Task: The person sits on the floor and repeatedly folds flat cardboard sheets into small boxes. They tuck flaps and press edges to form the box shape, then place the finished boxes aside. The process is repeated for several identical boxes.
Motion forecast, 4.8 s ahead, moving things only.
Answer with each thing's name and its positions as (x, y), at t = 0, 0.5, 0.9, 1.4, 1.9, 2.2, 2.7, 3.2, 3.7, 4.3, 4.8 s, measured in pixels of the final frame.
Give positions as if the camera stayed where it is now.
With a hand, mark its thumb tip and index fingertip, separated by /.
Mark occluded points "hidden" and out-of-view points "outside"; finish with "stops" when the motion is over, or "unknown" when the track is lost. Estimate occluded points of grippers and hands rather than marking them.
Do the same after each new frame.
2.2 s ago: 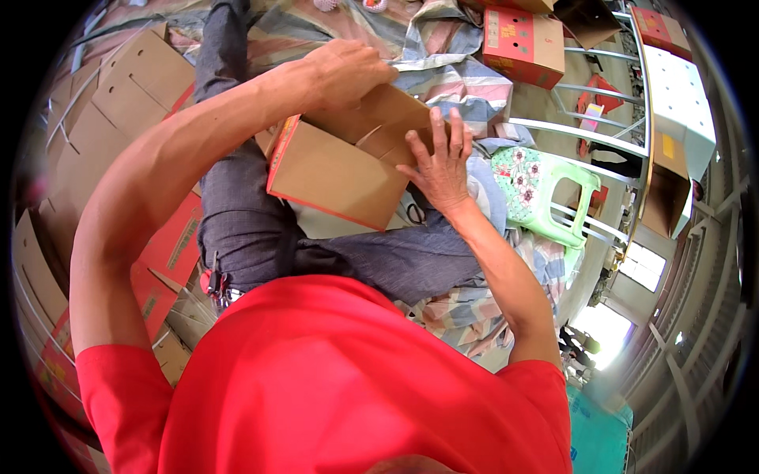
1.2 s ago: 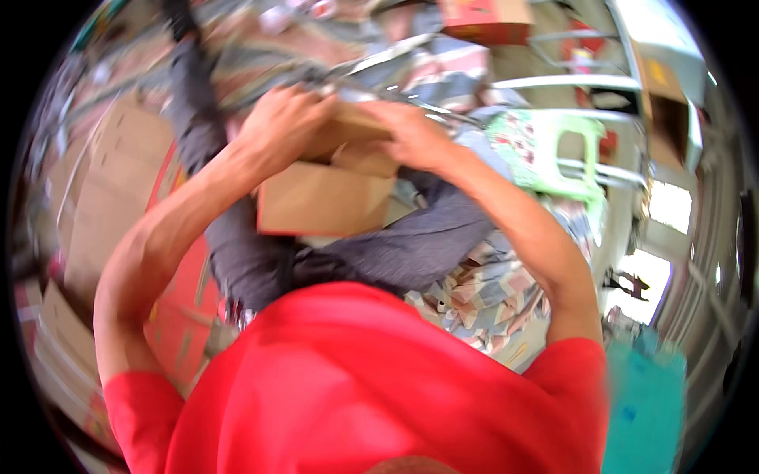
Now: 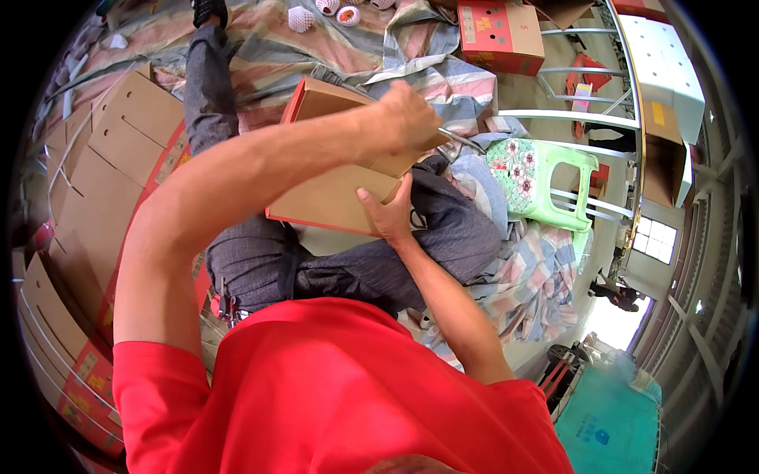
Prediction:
red and brown cardboard box: (350, 160) (342, 168) (338, 166) (337, 176) (341, 156) (337, 154) (334, 149) (340, 156) (330, 159) (328, 163) (334, 159)
left hand: (404, 149)/(428, 121) (408, 145)/(426, 129) (399, 138)/(404, 129) (403, 163)/(408, 156) (404, 126)/(404, 105) (350, 164)/(345, 138) (355, 178)/(351, 143) (363, 125)/(390, 88) (374, 133)/(378, 115) (363, 143)/(374, 118) (376, 145)/(387, 113)
right hand: (363, 192)/(394, 164) (357, 194)/(388, 167) (353, 194)/(386, 160) (354, 204)/(391, 166) (367, 175)/(393, 148) (379, 165)/(393, 149) (388, 152)/(387, 147) (379, 160)/(392, 146) (379, 159)/(396, 142) (392, 162)/(412, 141) (406, 161)/(419, 143)

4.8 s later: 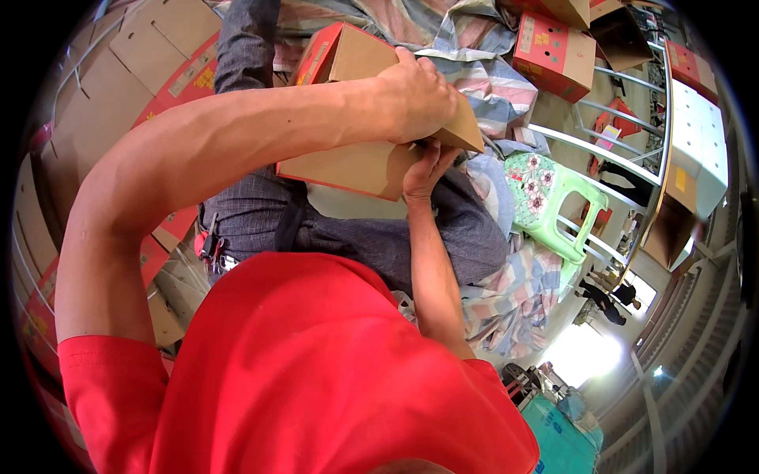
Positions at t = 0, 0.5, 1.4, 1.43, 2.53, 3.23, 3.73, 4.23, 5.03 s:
red and brown cardboard box: (365, 116) (364, 115) (368, 92) (371, 86) (376, 79) (416, 95) (370, 110) (370, 112) (382, 114)
left hand: (416, 113)/(435, 85) (417, 117)/(439, 89) (402, 110)/(435, 70) (400, 107)/(433, 67) (391, 37)/(419, 10) (354, 61)/(350, 46) (337, 170)/(350, 164) (331, 118)/(341, 93) (316, 129)/(305, 85)
right hand: (438, 138)/(454, 125) (474, 116)/(460, 101) (438, 74)/(449, 68) (436, 72)/(448, 66) (441, 72)/(455, 66) (452, 136)/(440, 134) (488, 121)/(471, 112) (425, 126)/(425, 115) (428, 140)/(422, 144)

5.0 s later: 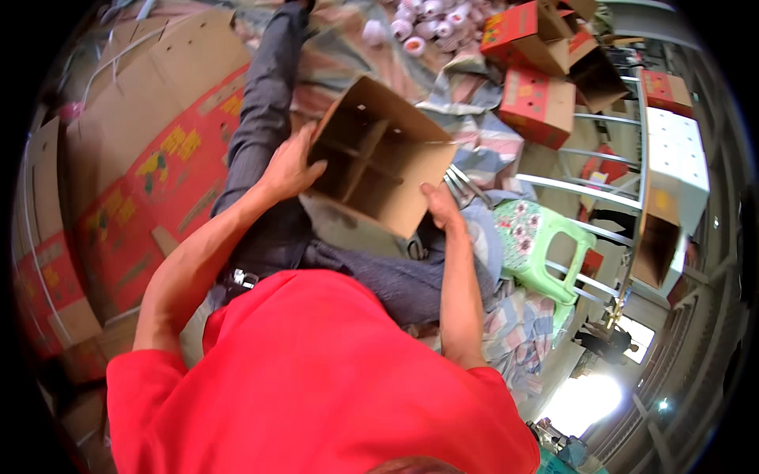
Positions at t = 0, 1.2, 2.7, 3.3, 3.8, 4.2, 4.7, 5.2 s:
red and brown cardboard box: (176, 118) hidden (185, 135) (168, 118) (170, 83) (182, 11) (583, 63) (524, 204)
left hand: (321, 164)/(315, 124) (669, 92)/(664, 65) (199, 234)/(194, 256) (162, 231)/(165, 236) (122, 175)/(135, 167) (124, 108)/(130, 101) (285, 159)/(300, 134) (325, 183)/(362, 153)
right hand: (420, 183)/(415, 187) (538, 146)/(547, 150) (401, 136)/(403, 124) (397, 130)/(399, 115) (380, 130)/(380, 113) (398, 176)/(403, 166) (659, 149)/(646, 127) (668, 174)/(662, 178)

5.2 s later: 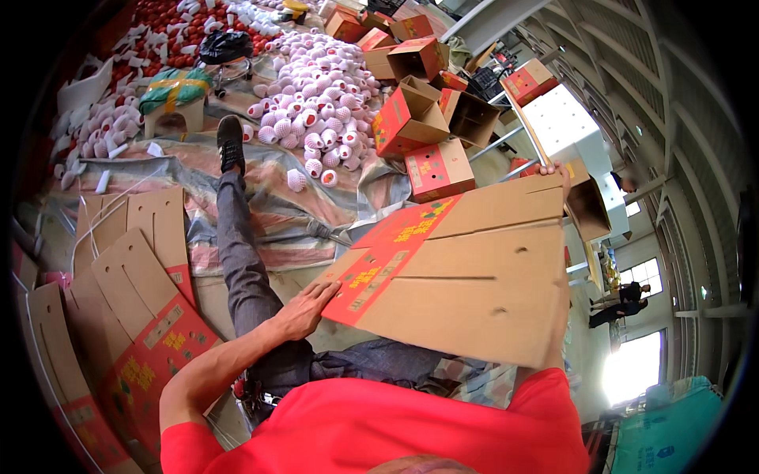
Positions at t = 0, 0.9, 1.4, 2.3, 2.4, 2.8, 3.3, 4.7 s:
red and brown cardboard box: (457, 261) (410, 257) (409, 259) (373, 273) (370, 272) (360, 286) (355, 298) (352, 294)
left hand: (319, 313)/(337, 281) (417, 307)/(412, 268) (412, 282)/(410, 262) (411, 270)/(400, 260) (411, 271)/(407, 259) (381, 278)/(387, 269) (354, 306)/(362, 298) (321, 292)/(300, 254)
right hand: (557, 160)/(554, 167) (494, 163)/(476, 155) (463, 181)/(456, 172) (392, 257)/(387, 202) (388, 268)/(375, 214) (392, 270)/(370, 245) (364, 297)/(348, 271) (362, 276)/(378, 253)

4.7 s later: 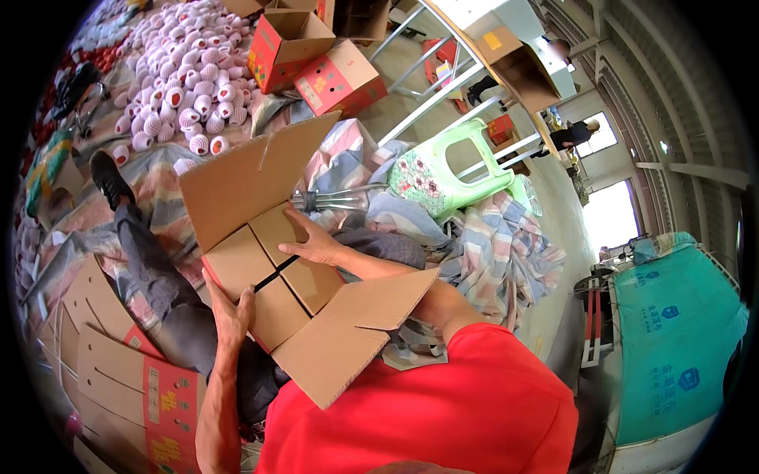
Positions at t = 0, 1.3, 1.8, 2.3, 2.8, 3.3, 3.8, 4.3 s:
left hand: (246, 290)/(207, 262) (230, 346)/(241, 343) (275, 309)/(317, 299) (267, 317)/(275, 272) (271, 323)/(266, 288) (273, 337)/(264, 304) (273, 320)/(265, 292) (258, 300)/(255, 279)
right hand: (280, 249)/(289, 210) (283, 272)/(269, 261) (281, 277)/(269, 255) (286, 276)/(271, 252) (305, 262)/(306, 240) (343, 289)/(335, 284) (342, 292)/(336, 282) (335, 286)/(329, 274)

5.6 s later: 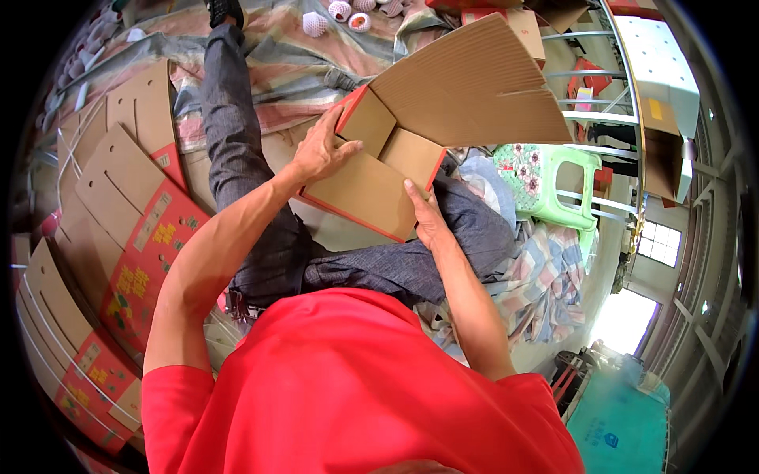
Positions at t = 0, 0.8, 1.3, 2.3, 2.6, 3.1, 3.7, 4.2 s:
red and brown cardboard box: (377, 164) (369, 161) (373, 175) (367, 159) (368, 160) (362, 157) (356, 169) (358, 182)
left hand: (359, 145)/(343, 105) (400, 14)/(410, 57) (374, 192)/(384, 170) (376, 111)/(378, 88) (361, 117)/(364, 98) (354, 127)/(357, 107) (358, 121)/(377, 103) (371, 145)/(373, 133)
right hand: (408, 183)/(410, 174) (399, 181)/(407, 167) (394, 184)/(406, 169) (396, 182)/(406, 169) (393, 183)/(404, 167) (438, 144)/(471, 98) (424, 151)/(426, 123) (421, 180)/(434, 150)

